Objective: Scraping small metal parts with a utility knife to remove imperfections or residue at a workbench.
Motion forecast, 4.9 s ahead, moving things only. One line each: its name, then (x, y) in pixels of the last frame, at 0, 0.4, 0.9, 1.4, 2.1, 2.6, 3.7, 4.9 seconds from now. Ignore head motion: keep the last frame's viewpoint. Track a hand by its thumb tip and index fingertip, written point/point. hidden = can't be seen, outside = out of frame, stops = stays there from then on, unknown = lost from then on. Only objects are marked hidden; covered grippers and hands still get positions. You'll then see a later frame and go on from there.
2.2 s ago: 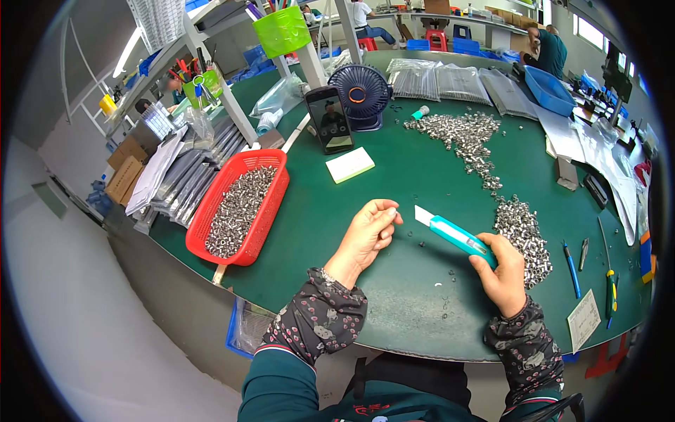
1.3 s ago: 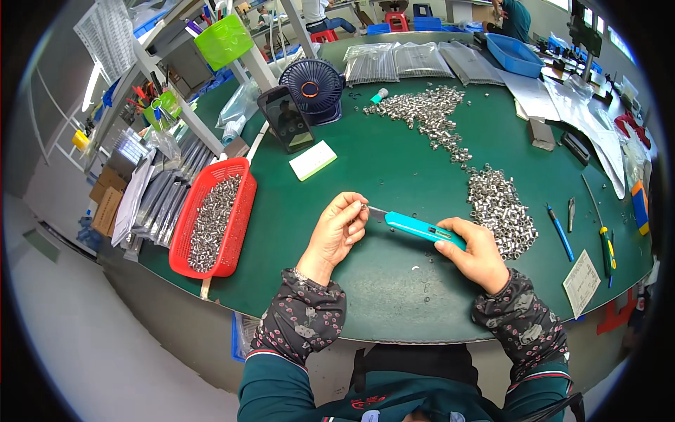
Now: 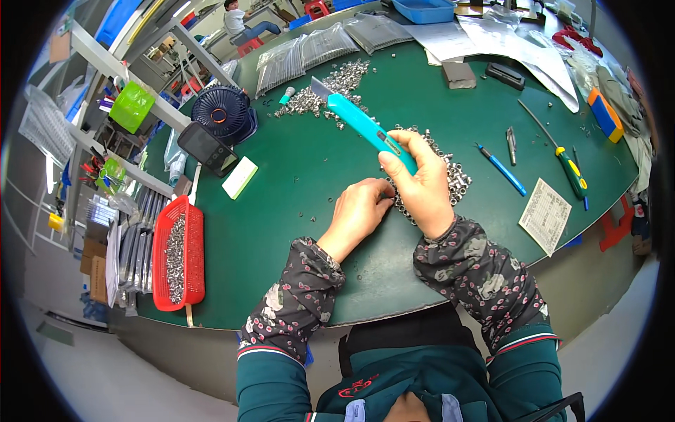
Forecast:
teal utility knife: (366, 127) (347, 159) (337, 209) (336, 212) (345, 181) (338, 207) (336, 208) (350, 192)
left hand: (389, 204)/(387, 194) (288, 195)/(288, 193) (276, 203)/(283, 197) (281, 204)/(285, 199) (277, 201)/(284, 203) (277, 202)/(281, 194) (283, 204)/(290, 200) (277, 199)/(287, 205)
right hand: (383, 156)/(390, 139) (372, 179)/(375, 164) (360, 222)/(361, 202) (359, 223)/(360, 204) (370, 201)/(371, 181) (363, 218)/(363, 199) (362, 219)/(361, 201) (378, 200)/(372, 180)

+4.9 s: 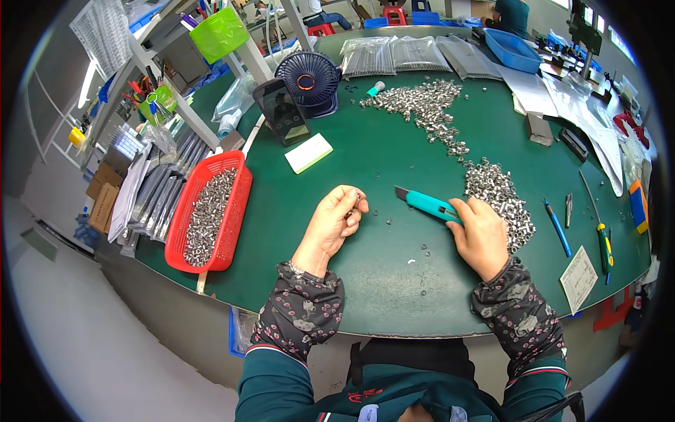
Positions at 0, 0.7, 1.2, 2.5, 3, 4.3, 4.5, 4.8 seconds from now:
teal utility knife: (432, 207) (413, 220) (414, 221) hidden (427, 208) (428, 212) (425, 211) (418, 220)
right hand: (456, 223)/(458, 203) (438, 240)/(439, 220) (438, 239)/(440, 220) unknown

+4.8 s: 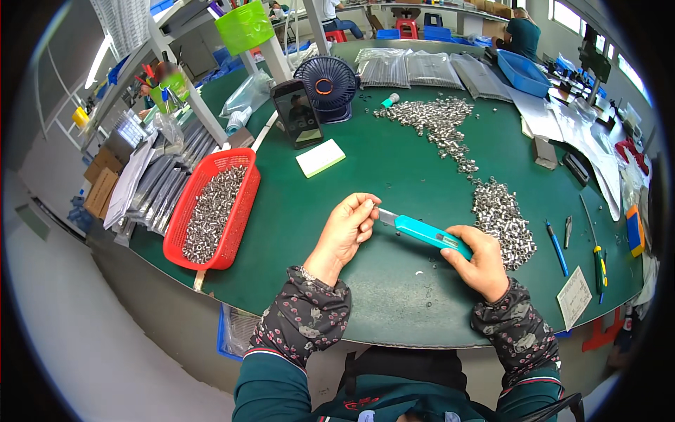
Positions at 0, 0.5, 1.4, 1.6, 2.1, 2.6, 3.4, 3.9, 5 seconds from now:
teal utility knife: (426, 232) (442, 212) (505, 154) (515, 153) (506, 155) (491, 167) (435, 222) (427, 226) (440, 223)
small silver metal parts: (374, 205) (356, 217) hidden hidden hidden hidden hidden hidden hidden
small silver metal parts: hidden hidden hidden hidden hidden (459, 243) (373, 196) stops
left hand: (369, 200)/(376, 203) (356, 202)/(363, 201) (407, 234)/(419, 218) (455, 251)/(458, 243) (459, 248)/(460, 241) (456, 245)/(452, 238) (369, 196)/(371, 192) (367, 195)/(372, 193) (365, 196)/(372, 202)
right hand: (447, 251)/(452, 234) (460, 238)/(467, 222) (509, 192)/(509, 182) (518, 189)/(517, 180) (508, 188)/(509, 181) (498, 199)/(499, 189) (453, 247)/(460, 226) (446, 249)/(449, 231) (456, 242)/(461, 225)

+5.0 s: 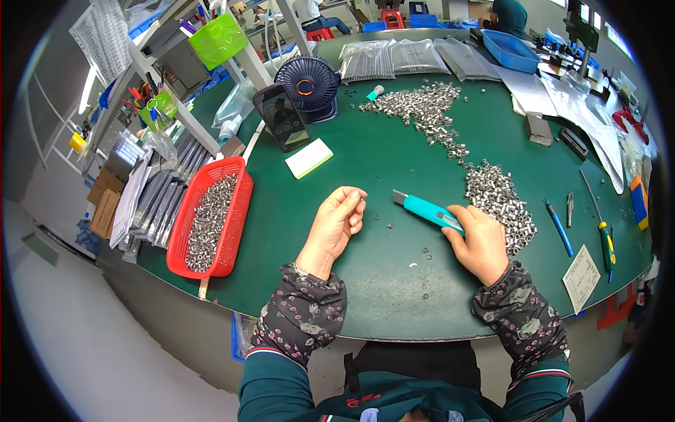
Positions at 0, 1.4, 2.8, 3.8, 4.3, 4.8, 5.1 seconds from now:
teal utility knife: (432, 213) (410, 222) (430, 203) (416, 221) (425, 210) (419, 218) (416, 222)
right hand: (450, 231)/(454, 213) (437, 239)/(439, 221) (452, 223)/(457, 204) (439, 238)/(439, 221) (446, 230)/(451, 212) (441, 237)/(443, 219) (438, 240)/(438, 224)

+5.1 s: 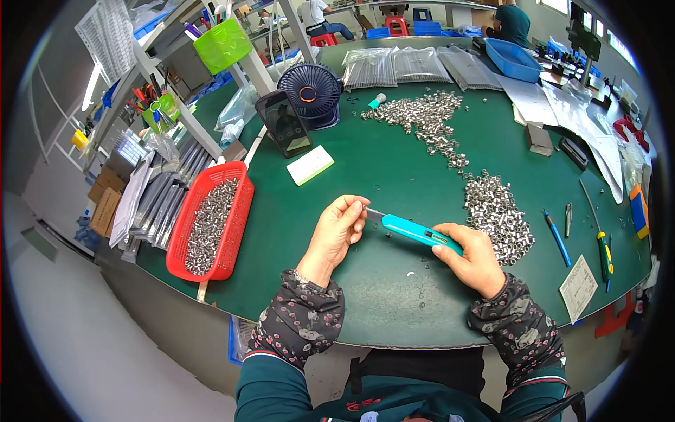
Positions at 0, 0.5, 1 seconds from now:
right hand: (437, 249)/(437, 233) (442, 243)/(448, 222) (439, 246)/(444, 227)

